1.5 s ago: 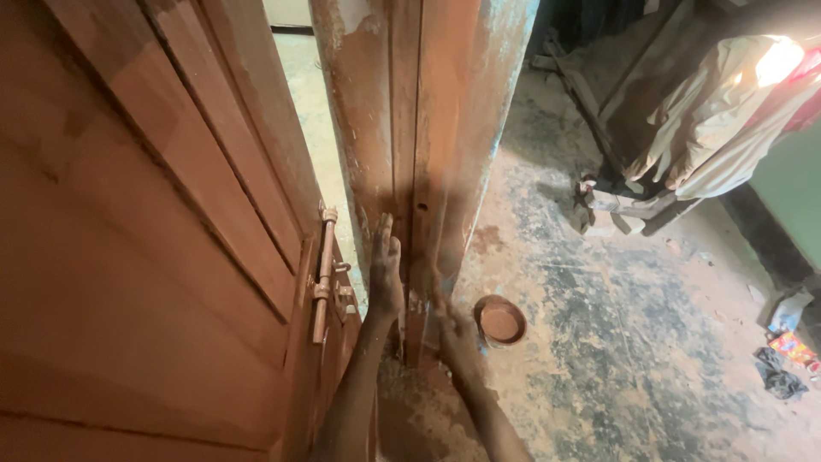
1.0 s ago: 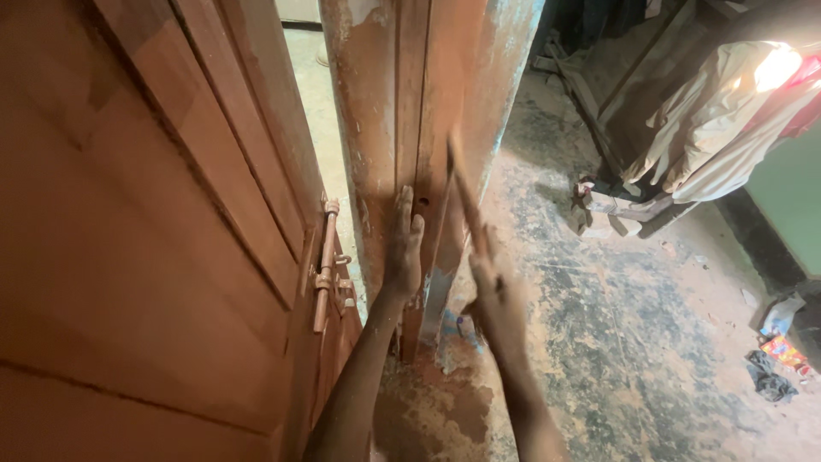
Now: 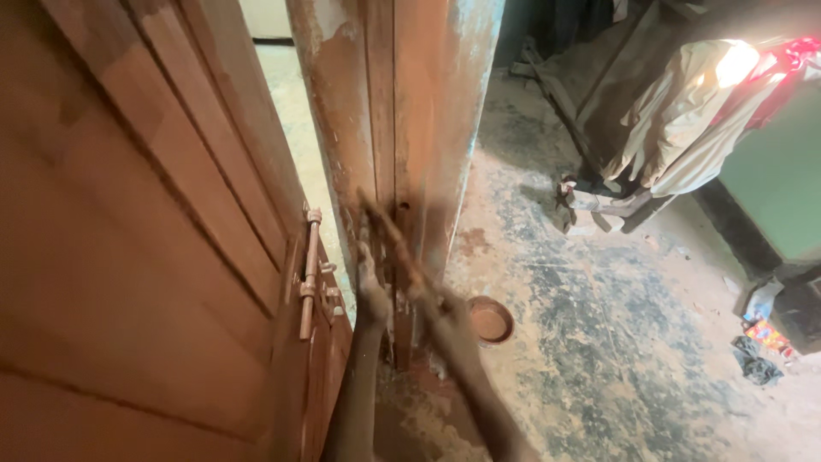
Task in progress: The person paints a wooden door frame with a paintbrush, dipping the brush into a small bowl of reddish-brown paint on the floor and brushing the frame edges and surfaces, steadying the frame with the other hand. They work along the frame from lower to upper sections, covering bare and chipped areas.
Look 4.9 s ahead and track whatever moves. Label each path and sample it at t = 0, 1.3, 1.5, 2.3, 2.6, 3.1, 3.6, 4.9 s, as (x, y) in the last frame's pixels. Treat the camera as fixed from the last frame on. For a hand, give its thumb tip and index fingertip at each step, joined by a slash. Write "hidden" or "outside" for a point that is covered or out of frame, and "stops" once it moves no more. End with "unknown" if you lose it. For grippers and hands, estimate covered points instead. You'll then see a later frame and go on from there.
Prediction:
wide wooden-handled paintbrush: (394, 244) (431, 276) (424, 268) (428, 263) (450, 185) (427, 263) (429, 280) (428, 207)
left hand: (365, 249)/(369, 225) (378, 256)/(380, 228) (371, 256)/(375, 222) (379, 240)/(380, 210) (383, 249)/(384, 219) (382, 256)/(382, 227) (398, 285)/(399, 261) unknown
right hand: (422, 289)/(422, 273) (454, 305)/(444, 300) (447, 295)/(440, 301) (453, 296)/(441, 292) (475, 260)/(461, 261) (447, 300)/(439, 303) (448, 317)/(437, 315) (456, 255)/(437, 242)

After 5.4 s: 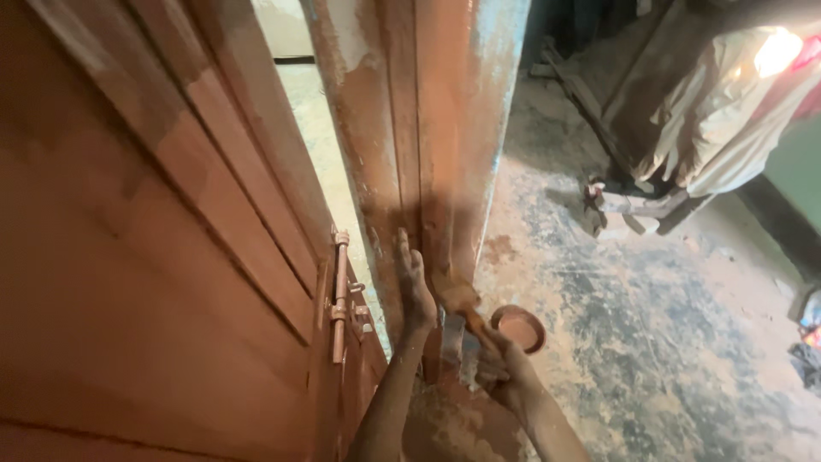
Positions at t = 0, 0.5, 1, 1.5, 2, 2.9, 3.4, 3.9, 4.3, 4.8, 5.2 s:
wide wooden-handled paintbrush: (459, 299) (469, 212) (452, 292) (456, 278) (464, 274) (454, 302) (456, 209) (455, 286) (463, 214) (479, 215) (484, 234)
left hand: (412, 256)/(401, 229) (413, 271)/(401, 249) (403, 276)/(390, 252) (408, 280)/(400, 263) (406, 281)/(397, 258) (413, 262)/(399, 237) (412, 275)/(401, 248) (420, 267)/(408, 240) (416, 268)/(401, 242) (413, 253)/(396, 220) (414, 256)/(404, 226)
right hand: (488, 326)/(475, 323) (510, 272)/(478, 259) (476, 324)/(464, 327) (475, 316)/(467, 323) (475, 328)/(467, 340) (471, 334)/(468, 339) (484, 276)/(461, 263) (476, 322)/(462, 320) (487, 287)/(475, 289) (518, 265)/(516, 250) (502, 278)/(508, 251)

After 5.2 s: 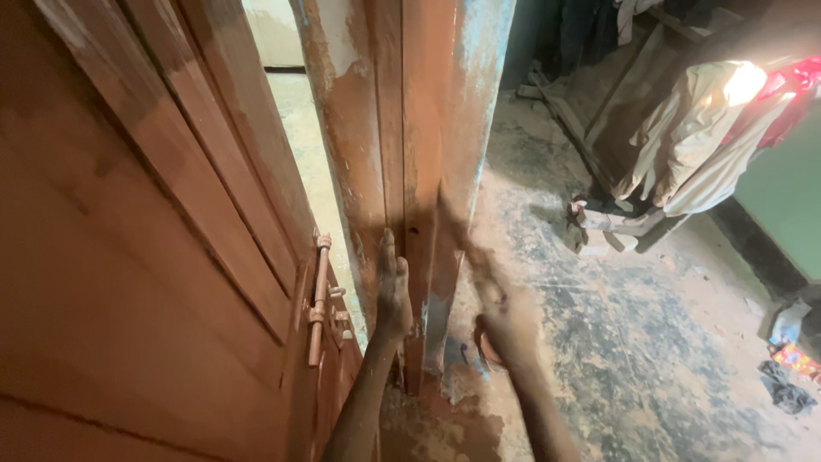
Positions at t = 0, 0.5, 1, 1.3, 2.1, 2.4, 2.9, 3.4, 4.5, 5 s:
wide wooden-handled paintbrush: (467, 244) (439, 288) (447, 262) (434, 313) (433, 331) (442, 218) (432, 330) (447, 222) (428, 315) (432, 279)
left hand: (397, 263)/(388, 234) (397, 266)/(385, 239) (403, 271)/(394, 244) (402, 272)/(400, 247) (400, 281)/(398, 254) (395, 280)/(395, 253) (396, 274)/(390, 247) (395, 274)/(389, 247) (397, 286)/(385, 261) (397, 287)/(386, 263)
right hand: (483, 287)/(490, 261) (459, 321)/(447, 321) (471, 313)/(459, 327) (448, 337)/(442, 346) (441, 351)/(430, 363) (460, 291)/(458, 275) (439, 356)/(437, 357) (456, 304)/(463, 282) (438, 346)/(439, 333) (445, 341)/(447, 332)

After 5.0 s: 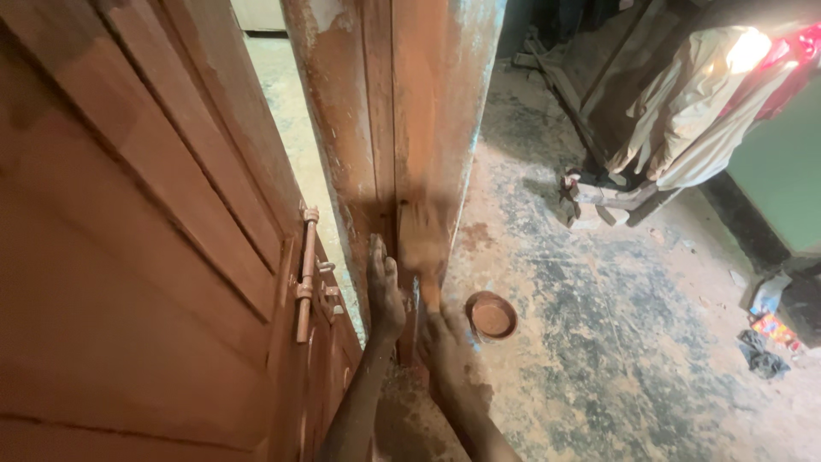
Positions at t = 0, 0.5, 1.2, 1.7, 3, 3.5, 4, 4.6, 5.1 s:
wide wooden-handled paintbrush: (425, 253) (430, 238) (466, 282) (397, 211) (423, 245) (425, 200) (435, 152) (421, 268) (439, 130)
left hand: (389, 261)/(378, 237) (389, 270)/(380, 244) (393, 275)/(376, 250) (391, 274)/(379, 249) (370, 248)/(361, 217) (375, 245)/(370, 215) (388, 241)/(379, 203) (387, 233)/(376, 197) (387, 233)/(378, 202)
right hand: (437, 314)/(439, 305) (460, 300)/(451, 292) (472, 347)/(481, 319) (423, 264)/(423, 228) (439, 295)/(436, 255) (434, 274)/(440, 242) (442, 229)/(441, 205) (423, 307)/(428, 290) (449, 213)/(450, 194)

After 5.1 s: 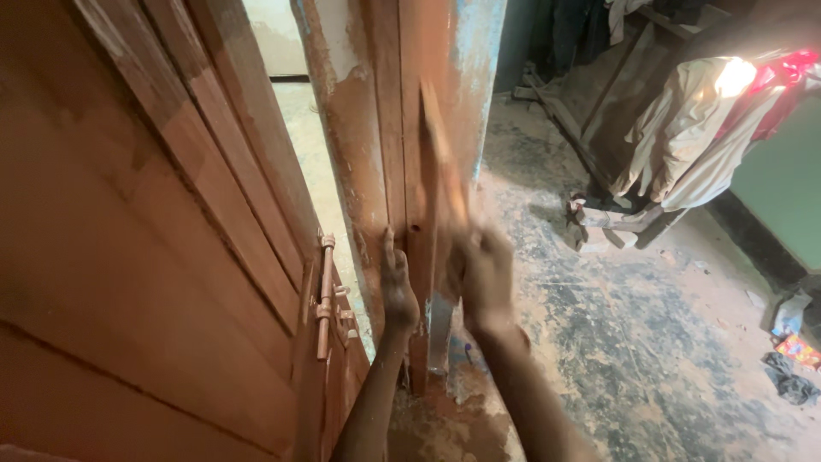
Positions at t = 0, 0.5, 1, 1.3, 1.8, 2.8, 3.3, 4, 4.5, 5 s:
wide wooden-handled paintbrush: (444, 160) (452, 241) (438, 333) (441, 291) (436, 287) (406, 332) (400, 267) (421, 299) (445, 249) (414, 250)
left hand: (398, 258)/(389, 230) (401, 265)/(393, 238) (397, 271)/(389, 246) (395, 275)/(388, 251) (400, 280)/(393, 257) (382, 288)/(372, 268) (372, 320)/(368, 302) (378, 327)/(374, 309) (382, 334)/(381, 315) (383, 286)/(380, 261)
right hand: (456, 236)/(456, 218) (465, 286)/(470, 269) (442, 390)/(449, 356) (442, 352)/(443, 325) (440, 346)/(440, 315) (412, 364)/(408, 360) (405, 314)/(410, 279) (433, 332)/(435, 308) (467, 310)/(456, 291) (423, 299)/(409, 307)

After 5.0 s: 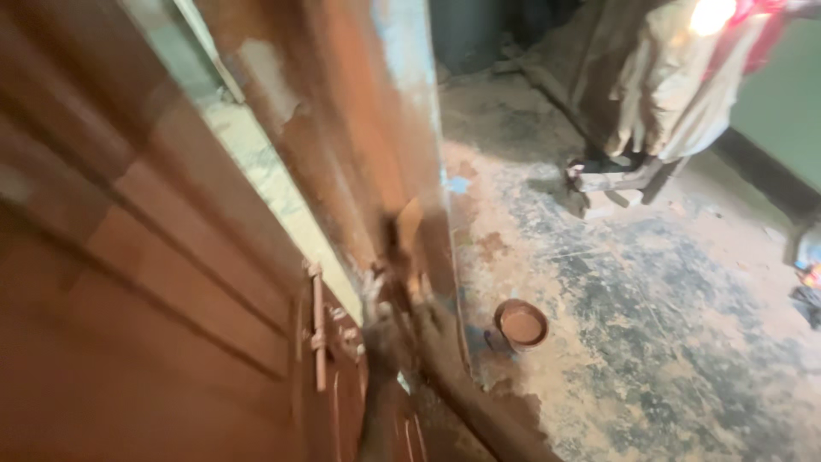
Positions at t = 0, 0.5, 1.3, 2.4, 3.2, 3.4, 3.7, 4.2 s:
wide wooden-handled paintbrush: (408, 257) (472, 320) (422, 213) (418, 169) (408, 134) (434, 265) (443, 299) (431, 235)
left hand: (384, 298)/(378, 272) (371, 284)/(366, 257) (404, 298)/(403, 273) (395, 285)/(383, 257) (388, 271)/(366, 246) (388, 274)/(369, 249) (398, 275)/(378, 252) (400, 272)/(380, 249)
right hand: (424, 303)/(413, 313) (504, 360)/(492, 370) (457, 263)/(456, 263) (444, 244)/(440, 236) (433, 214)/(435, 199) (452, 305)/(451, 299) (461, 329)/(460, 327) (455, 289)/(451, 280)

